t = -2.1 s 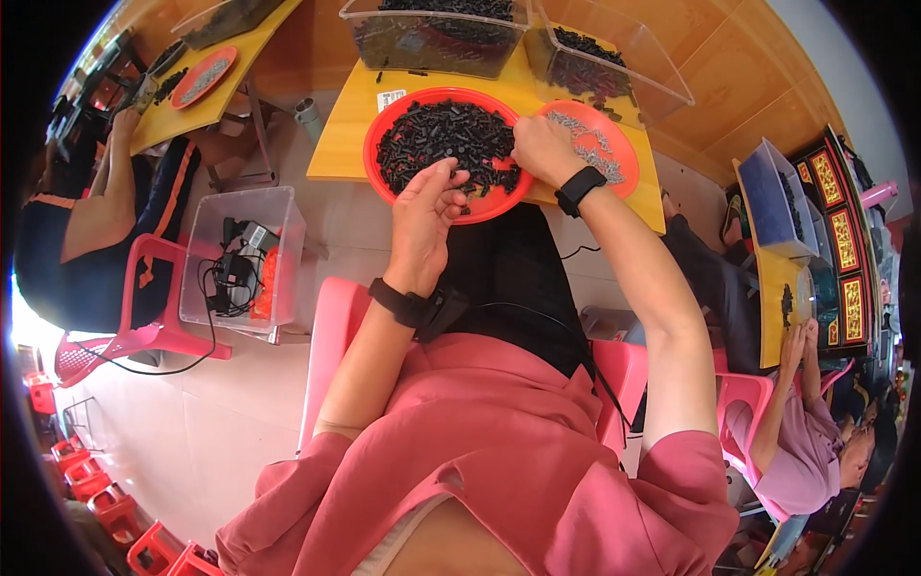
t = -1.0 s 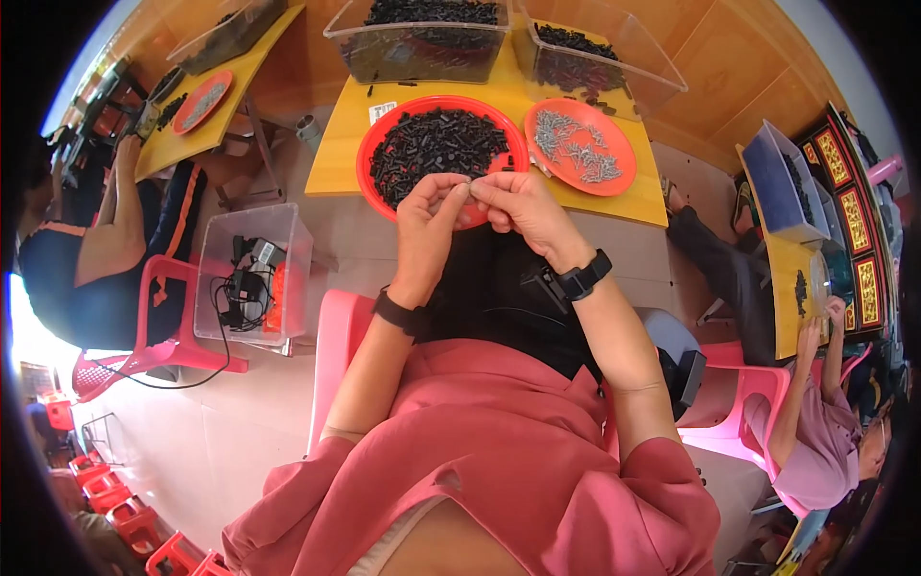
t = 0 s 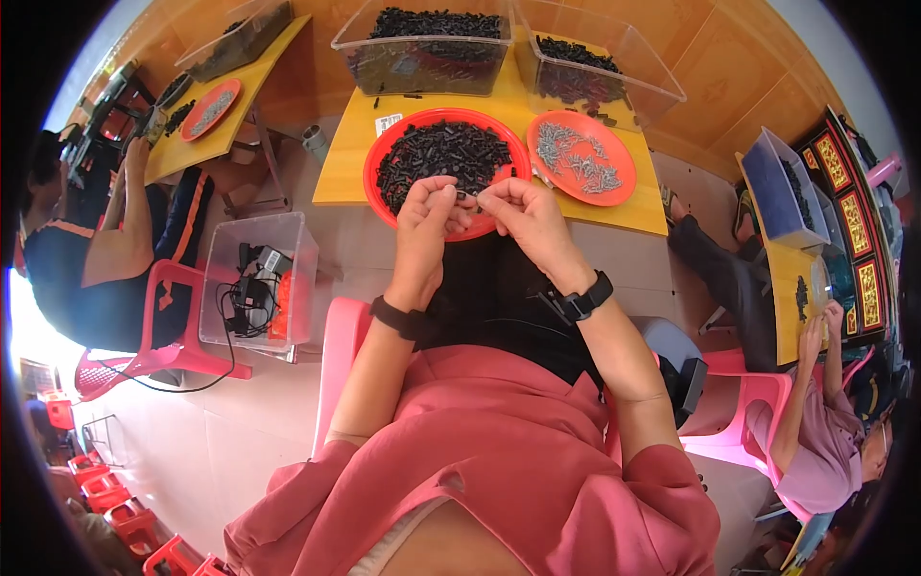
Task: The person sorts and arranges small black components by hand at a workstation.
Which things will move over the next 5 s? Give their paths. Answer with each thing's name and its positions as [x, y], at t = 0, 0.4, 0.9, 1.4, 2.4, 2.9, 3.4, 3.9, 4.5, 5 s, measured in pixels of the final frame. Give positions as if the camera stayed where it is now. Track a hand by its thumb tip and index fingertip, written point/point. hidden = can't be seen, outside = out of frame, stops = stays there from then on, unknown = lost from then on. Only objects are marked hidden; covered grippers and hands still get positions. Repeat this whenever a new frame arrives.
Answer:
small black plastic clip piece: [460, 194] [465, 196] [485, 192] [489, 193] hidden hidden hidden [418, 177] [426, 180] [457, 186]
left hand: [449, 187]/[454, 184] [458, 191]/[461, 186] [474, 197]/[474, 189] [477, 186]/[486, 193] [491, 184]/[499, 188] [493, 186]/[501, 186] [483, 187]/[491, 187] [405, 175]/[412, 168] [412, 177]/[419, 171] [445, 182]/[455, 171]
right hand: [485, 199]/[482, 201] [487, 206]/[494, 205] [496, 202]/[498, 201] [499, 199]/[500, 193] [503, 195]/[505, 187] [506, 193]/[508, 188] [517, 194]/[513, 193] [509, 195]/[509, 189] [480, 207]/[483, 200] [471, 205]/[477, 201]

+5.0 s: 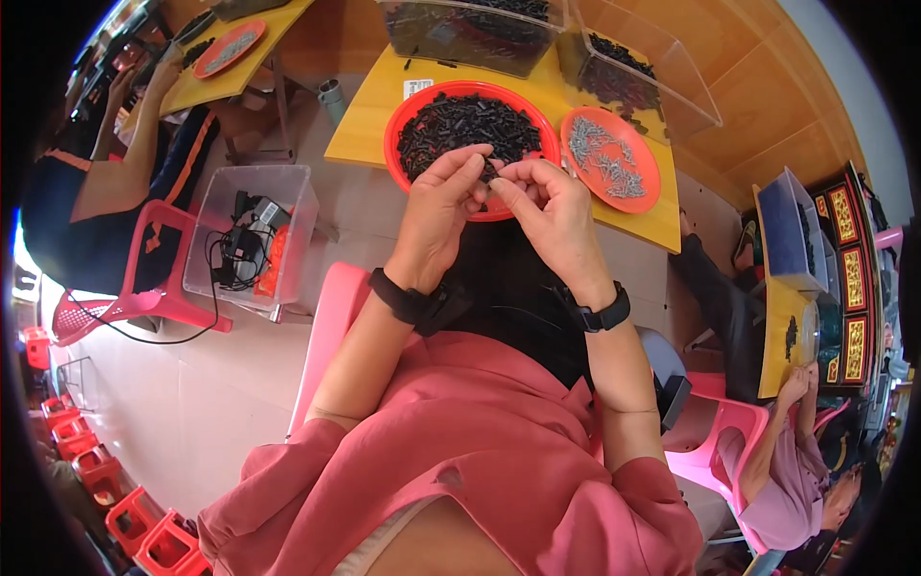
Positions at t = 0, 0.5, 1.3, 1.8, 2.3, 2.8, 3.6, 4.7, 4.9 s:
small black plastic clip piece: [486, 164] [494, 169] [499, 172] [497, 170] [505, 174] [516, 200] [534, 220] hidden hidden
small black plastic clip half: [491, 176] [497, 181] [501, 180] [499, 178] [519, 176] [520, 208] [537, 228] hidden hidden
left hand: [475, 158]/[487, 148] [485, 161]/[498, 150] [487, 166]/[500, 154] [486, 162]/[498, 150] [491, 165]/[513, 175] [511, 194]/[513, 218] [532, 211]/[531, 242] [477, 163]/[486, 176] [470, 160]/[480, 169]
right hand: [500, 187]/[506, 183] [506, 192]/[501, 189] [507, 192]/[497, 194] [504, 193]/[508, 179] [511, 193]/[525, 161] [516, 219]/[546, 205] [529, 246]/[551, 238] [548, 145]/[551, 143] [536, 145]/[536, 144]

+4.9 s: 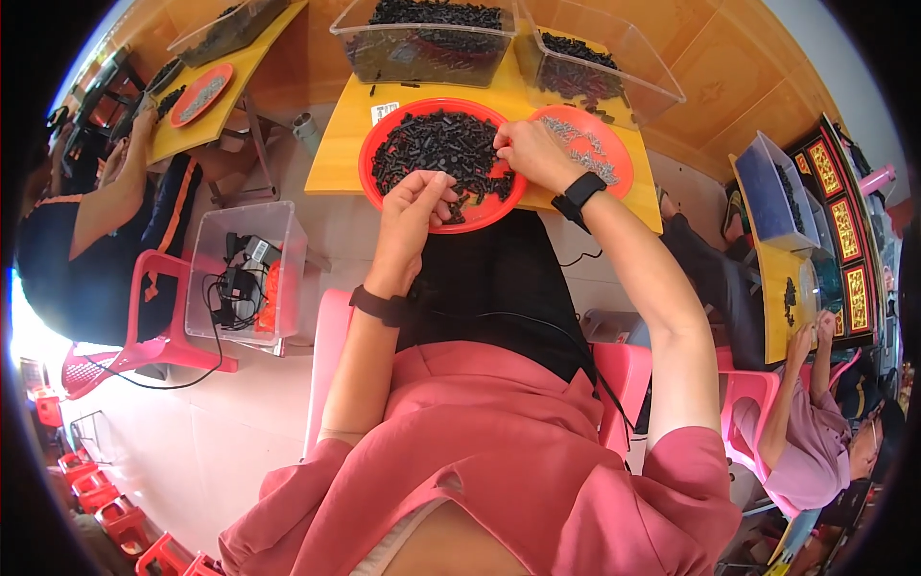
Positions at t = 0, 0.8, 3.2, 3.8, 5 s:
small black plastic clip piece: hidden [462, 169] [444, 177] [446, 177] [470, 185]
left hand: [440, 176]/[451, 183] [449, 177]/[454, 171] [433, 172]/[439, 173] [434, 174]/[439, 174] [465, 191]/[460, 181]
right hand: [504, 151]/[504, 150] [474, 173]/[477, 169] [498, 166]/[505, 166] [487, 196]/[488, 189] [483, 193]/[480, 173]

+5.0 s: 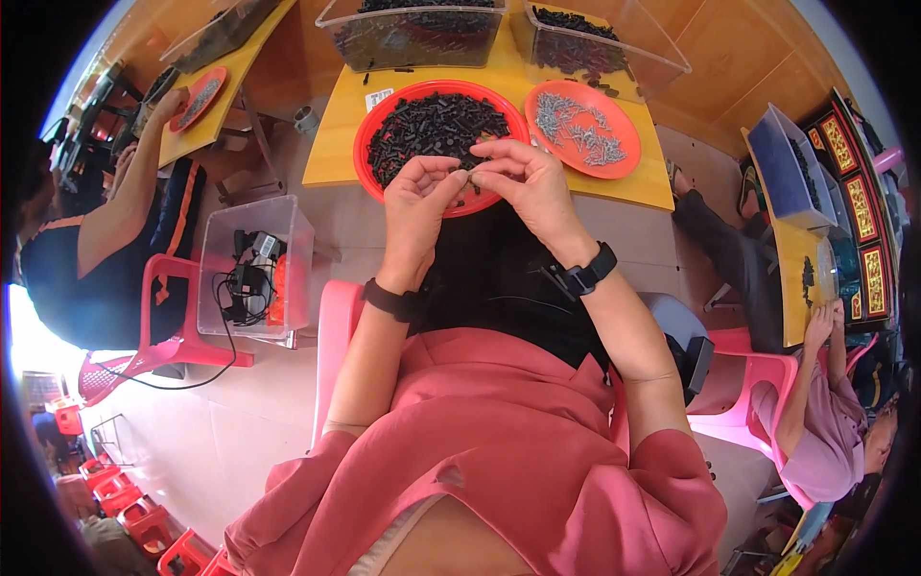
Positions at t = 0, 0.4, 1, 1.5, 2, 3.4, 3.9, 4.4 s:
left hand: [461, 174]/[455, 164] [465, 174]/[459, 163] [452, 169]/[457, 161] [445, 161]/[456, 160] [446, 162]/[455, 163] [449, 169]/[462, 166] stops
right hand: [480, 174]/[476, 154] [479, 166]/[479, 188] [486, 168]/[483, 164] [483, 173]/[484, 166] [479, 180]/[479, 173] [474, 165]/[476, 159] [479, 169]/[481, 158] [487, 168]/[482, 153]

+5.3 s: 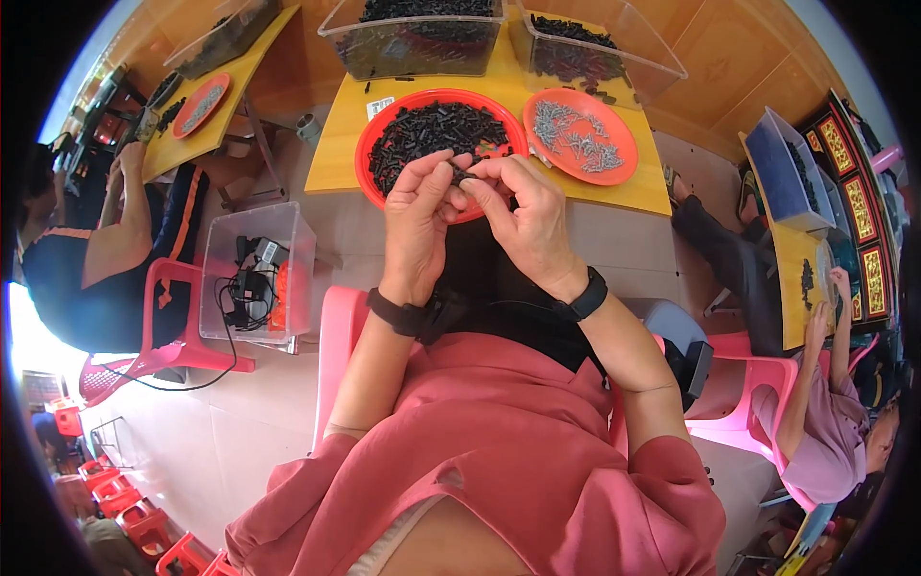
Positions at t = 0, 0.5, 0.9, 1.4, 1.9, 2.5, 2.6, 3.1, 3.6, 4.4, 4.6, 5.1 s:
small black plastic clip piece: [456, 174] [453, 174] [453, 175] [454, 178] [459, 178] [476, 181] [479, 183] [521, 221] [518, 215] hidden hidden hidden
small black plastic clip half: [466, 176] [459, 180] [457, 184] [458, 186] [472, 183] [484, 180] [488, 182] [530, 223] [527, 219] hidden hidden hidden
left hand: [439, 165]/[445, 152] [438, 168]/[441, 156] [438, 171]/[441, 159] [444, 173]/[444, 161] [448, 169]/[454, 159] [465, 172]/[484, 178] [471, 174]/[490, 189] [519, 215]/[526, 235] [502, 195]/[514, 228] [433, 166]/[446, 172] [415, 165]/[426, 169] [419, 167]/[430, 169]
right hand: [473, 187]/[482, 176] [469, 187]/[468, 184] [468, 187]/[463, 187] [465, 188]/[459, 188] [473, 191]/[481, 171] [477, 200]/[483, 167] [482, 201]/[489, 167] [517, 242]/[549, 218] [517, 233]/[543, 219] [560, 45]/[569, 61] [525, 111]/[532, 112] [480, 160]/[481, 153]

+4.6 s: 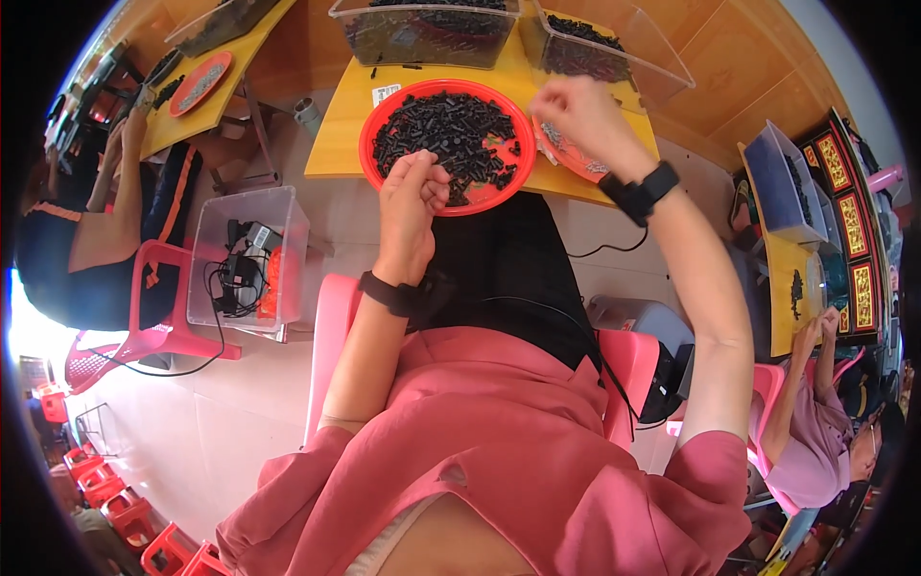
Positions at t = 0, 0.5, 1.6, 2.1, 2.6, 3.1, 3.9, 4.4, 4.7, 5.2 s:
left hand: [423, 153]/[433, 157] [427, 155]/[437, 158] [433, 154]/[440, 146] [432, 153]/[441, 145] [433, 154]/[442, 146] [434, 154]/[445, 145] [444, 157]/[454, 148] stops
right hand: [537, 107]/[543, 108] [485, 152]/[487, 146] [514, 156]/[526, 151] [519, 159]/[526, 150] [512, 151]/[512, 151] [512, 154]/[515, 157] [469, 161]/[480, 160] [471, 164]/[483, 160] [471, 160]/[480, 161] [506, 186]/[519, 181]

